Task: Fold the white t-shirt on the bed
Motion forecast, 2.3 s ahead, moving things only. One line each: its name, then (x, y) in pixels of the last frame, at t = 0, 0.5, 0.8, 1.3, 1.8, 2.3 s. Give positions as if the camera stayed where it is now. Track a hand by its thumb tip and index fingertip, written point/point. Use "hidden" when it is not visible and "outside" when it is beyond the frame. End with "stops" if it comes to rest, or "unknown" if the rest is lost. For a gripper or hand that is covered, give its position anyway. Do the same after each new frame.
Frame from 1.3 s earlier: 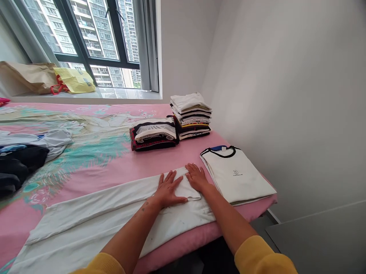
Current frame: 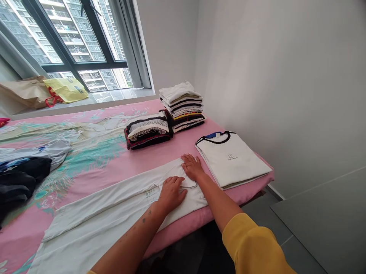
white t-shirt with small chest print: (132, 209) (131, 209) (131, 211) (145, 217) (141, 218) (141, 218)
left hand: (185, 191)/(185, 182) (175, 185)/(181, 184) (182, 184)/(178, 171) (83, 235)/(76, 223) outside/(33, 264) outside/(32, 265)

